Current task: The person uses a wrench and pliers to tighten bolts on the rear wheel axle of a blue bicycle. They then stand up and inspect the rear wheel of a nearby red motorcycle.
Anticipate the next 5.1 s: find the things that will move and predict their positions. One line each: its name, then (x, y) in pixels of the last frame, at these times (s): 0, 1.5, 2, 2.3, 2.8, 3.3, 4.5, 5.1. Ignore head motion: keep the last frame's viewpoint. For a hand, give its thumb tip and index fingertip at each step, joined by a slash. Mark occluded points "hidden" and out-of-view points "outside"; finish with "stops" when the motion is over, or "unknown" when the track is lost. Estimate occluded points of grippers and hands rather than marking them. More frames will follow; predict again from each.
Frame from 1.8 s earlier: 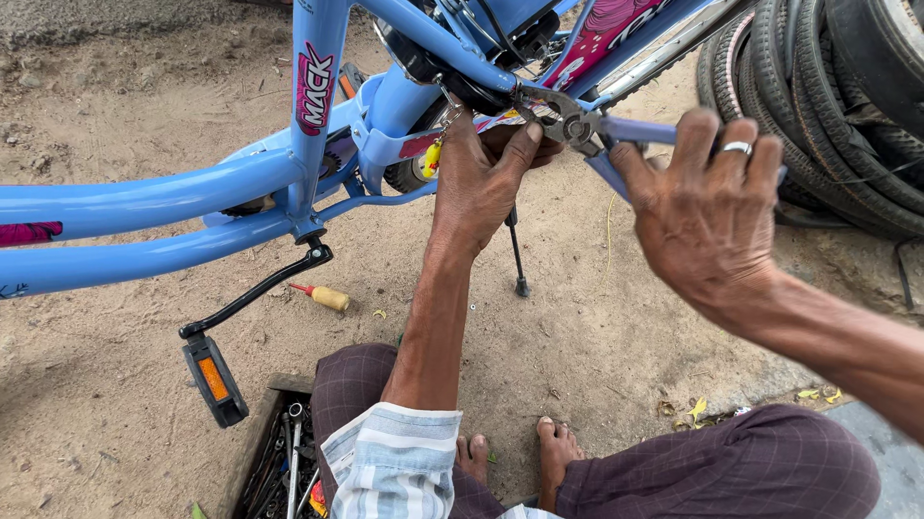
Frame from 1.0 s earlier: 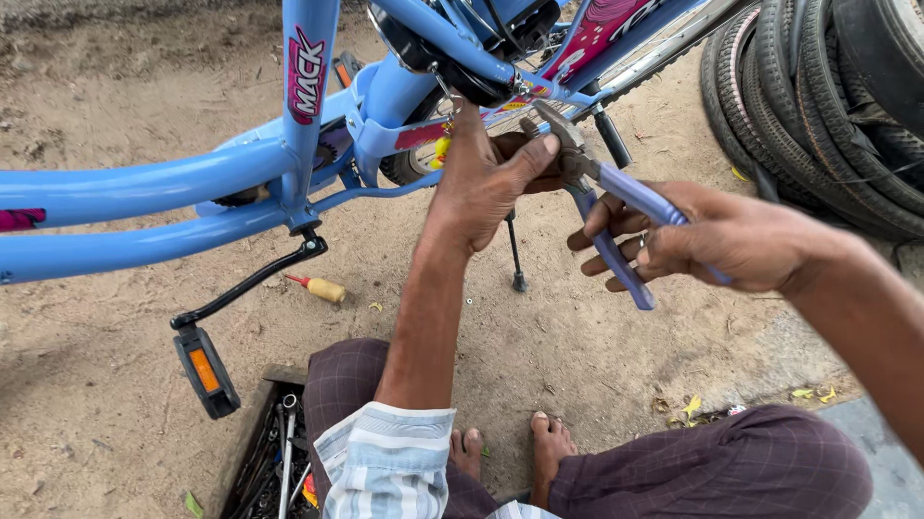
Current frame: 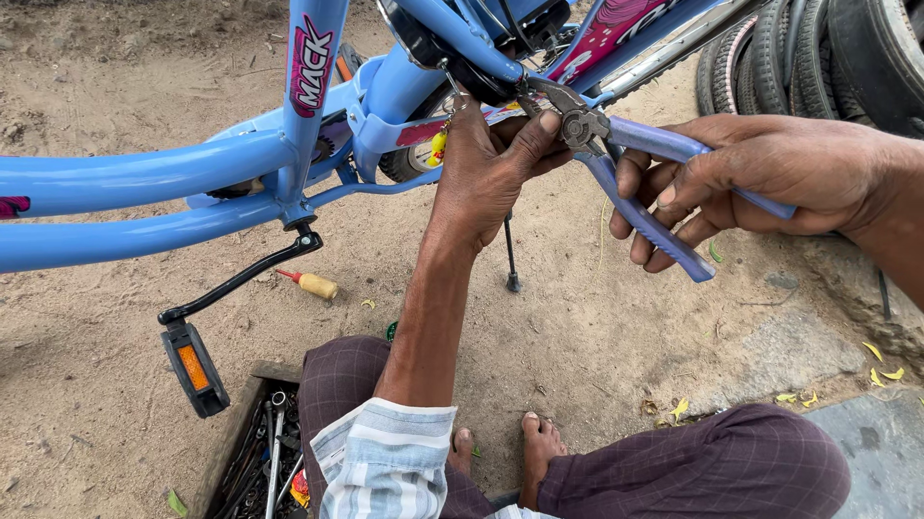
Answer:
blue-handled pliers: (609, 147) (581, 213) (454, 369) stops
small silver wrench: hidden hidden (434, 287) (436, 283) (510, 219) (549, 75) (535, 90) hidden
left hand: (549, 116)/(528, 94) (547, 123)/(521, 103) (474, 103)/(476, 141) (489, 79)/(484, 106) (493, 85)/(494, 104) (484, 82)/(488, 85) (504, 85)/(499, 118) (490, 78)/(490, 120)
right hand: (674, 191)/(632, 192) (583, 279)/(569, 246) (443, 309)/(440, 312) (441, 298)/(449, 297) (520, 242)/(516, 219) (565, 64)/(561, 63) (560, 101)/(534, 107) (564, 65)/(567, 51)

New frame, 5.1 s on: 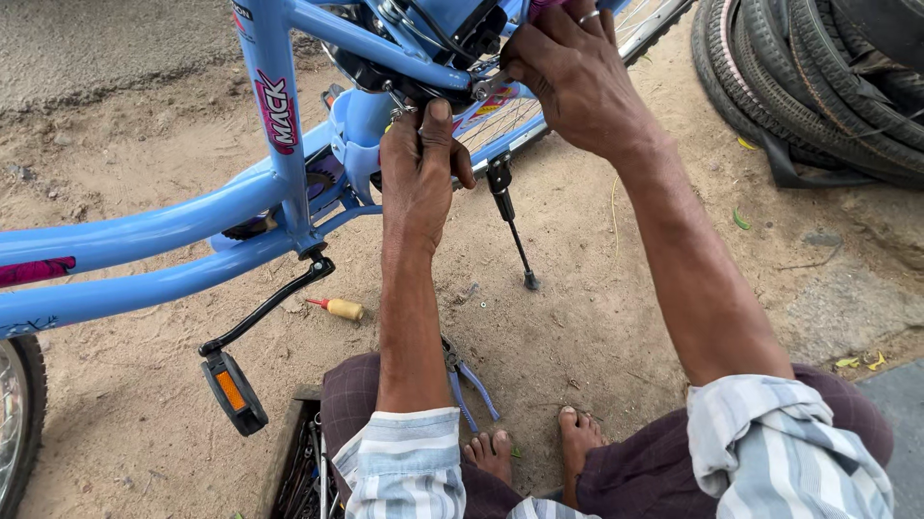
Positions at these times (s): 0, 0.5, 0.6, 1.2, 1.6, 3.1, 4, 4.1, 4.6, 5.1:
small silver wrench: hidden hidden hidden hidden hidden (516, 88) (508, 234) (507, 244) (505, 284) (495, 297)
left hand: (438, 101)/(453, 136) (433, 104)/(451, 109) (434, 102)/(452, 107) (439, 99)/(458, 140) (434, 100)/(455, 135) (447, 92)/(462, 112) (448, 97)/(462, 124) (447, 98)/(462, 120) (442, 98)/(452, 104) (443, 83)/(454, 86)
right hand: (514, 71)/(516, 57) (482, 78)/(496, 71) (481, 80)/(503, 86) (501, 75)/(505, 71) (490, 83)/(497, 87) (531, 104)/(523, 100) (537, 203)/(527, 193) (528, 239)/(519, 243) (510, 287)/(510, 282) (513, 296)/(500, 280)

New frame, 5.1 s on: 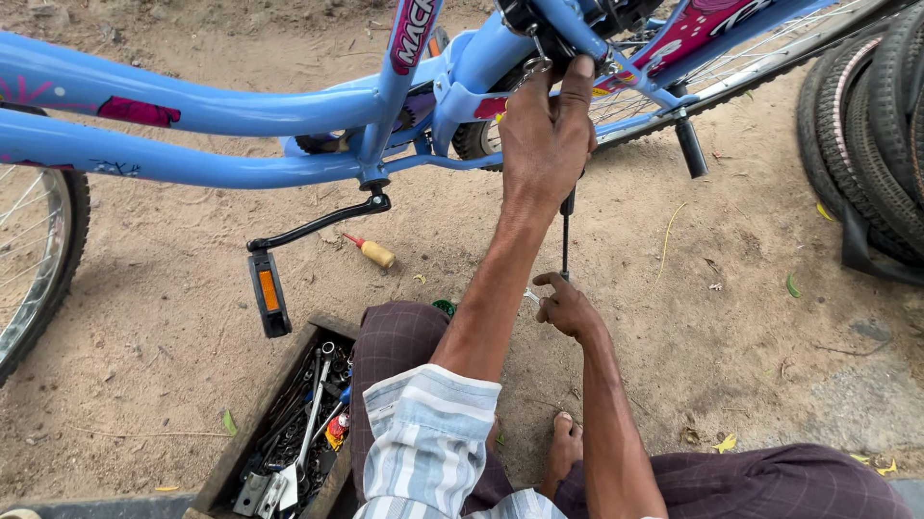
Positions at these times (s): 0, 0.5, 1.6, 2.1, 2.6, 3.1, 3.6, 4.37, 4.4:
small silver wrench: (533, 297) hidden (515, 253) stops
dark metal wrench: hidden hidden hidden hidden hidden (258, 394) (641, 201) (698, 219) (697, 217)
left hand: (586, 63)/(588, 71) (587, 65)/(592, 74) (326, 418)/(312, 383) (279, 471)/(276, 453) (297, 409)/(296, 401) (268, 410)/(253, 405) (619, 165)/(597, 165) (610, 98)/(614, 113) (608, 98)/(613, 113)
right hand: (547, 302)/(538, 283) (534, 301)/(534, 293) (547, 272)/(547, 255) (543, 268)/(539, 254) (532, 279)/(528, 263) (521, 264)/(518, 245) (631, 232)/(616, 206) (676, 235)/(676, 225) (675, 233)/(675, 223)

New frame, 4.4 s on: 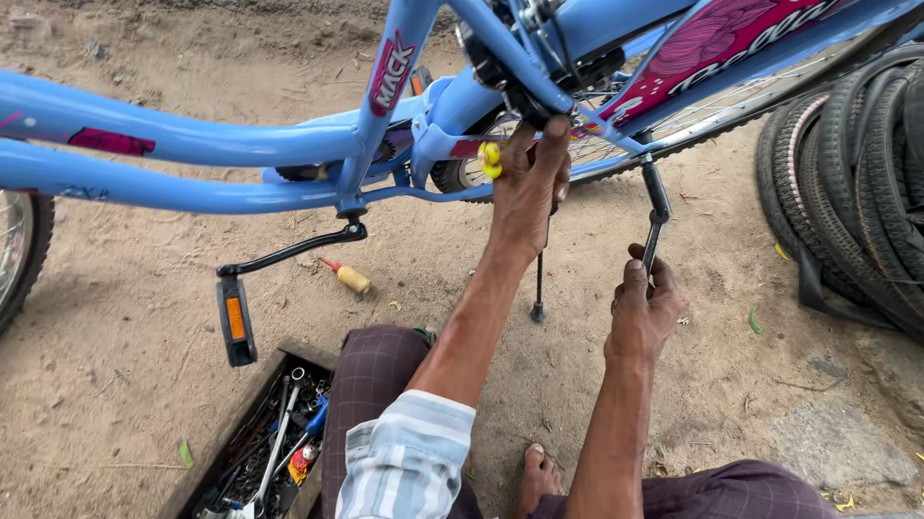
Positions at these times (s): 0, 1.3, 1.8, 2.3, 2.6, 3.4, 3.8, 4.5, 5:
dark metal wrench: (651, 245) (592, 65) (591, 57) (589, 57) (592, 27) outside outside (680, 99) outside
left hand: (559, 127)/(568, 141) (562, 138)/(572, 149) (566, 133)/(578, 142) (594, 119)/(567, 146) (597, 106)/(570, 134) (584, 145)/(559, 160) (582, 143)/(557, 156) (631, 106)/(594, 132) (629, 110)/(586, 136)
right hand: (630, 259)/(631, 250) (619, 116)/(617, 89) (603, 100)/(612, 95) (608, 83)/(611, 63) (601, 44)/(611, 44) (598, 8)/outside (572, 36)/(608, 9) (677, 132)/(696, 101) (656, 14)/(680, 11)

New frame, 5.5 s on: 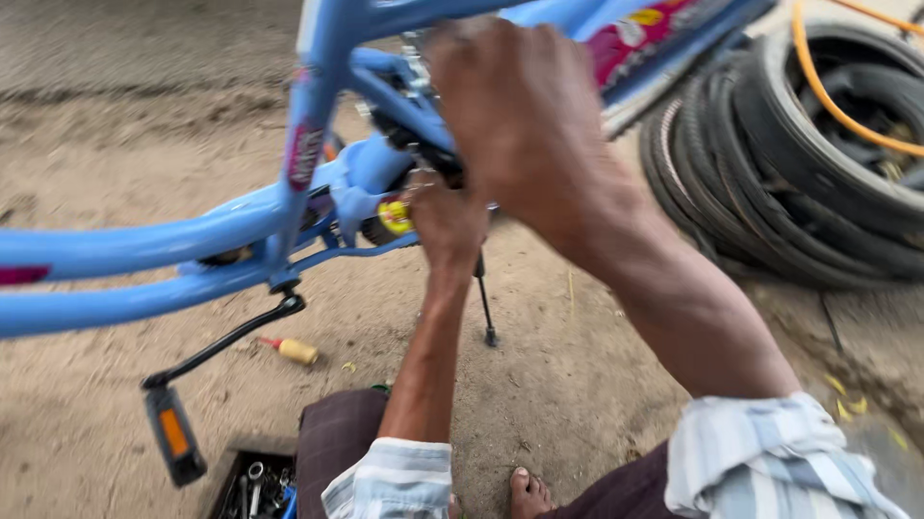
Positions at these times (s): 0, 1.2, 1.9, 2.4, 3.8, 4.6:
dark metal wrench: hidden (500, 87) (534, 134) (553, 161) (584, 306) (582, 301)
left hand: (491, 168)/(463, 190) (513, 155)/(496, 179) (512, 155)/(490, 166) (523, 158)/(497, 171) (428, 72)/(418, 59) (446, 82)/(433, 95)
right hand: (465, 100)/(464, 84) (520, 116)/(527, 104) (445, 62)/(468, 57) (580, 159)/(576, 128) (588, 324)/(578, 310) (590, 311)/(578, 304)

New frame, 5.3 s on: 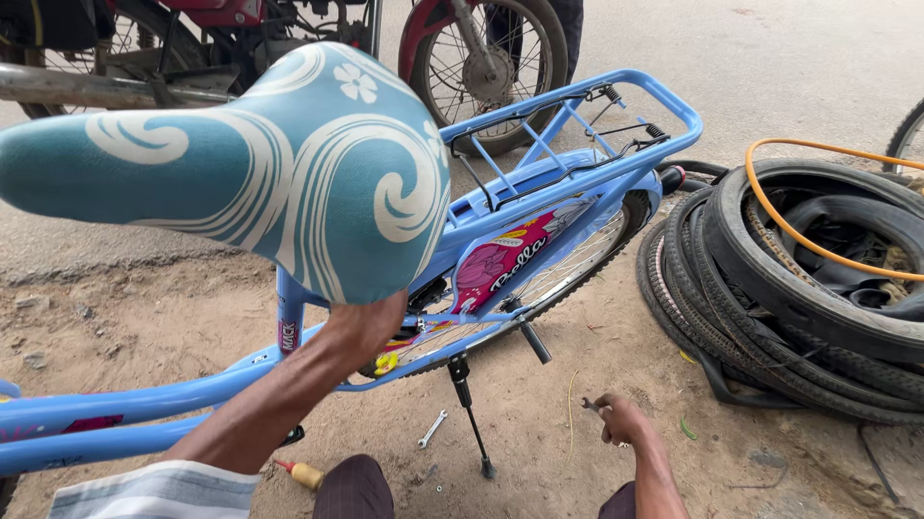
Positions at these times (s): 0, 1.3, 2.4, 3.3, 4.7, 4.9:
left hand: (401, 271)/(400, 284) (392, 265)/(382, 259) (344, 264)/(324, 279) outside/(539, 456) (617, 203)/(496, 240) (591, 229)/(509, 272)
right hand: (601, 409)/(595, 403) (597, 412)/(596, 409) (639, 387)/(647, 376) outside outside (653, 4)/(640, 10)

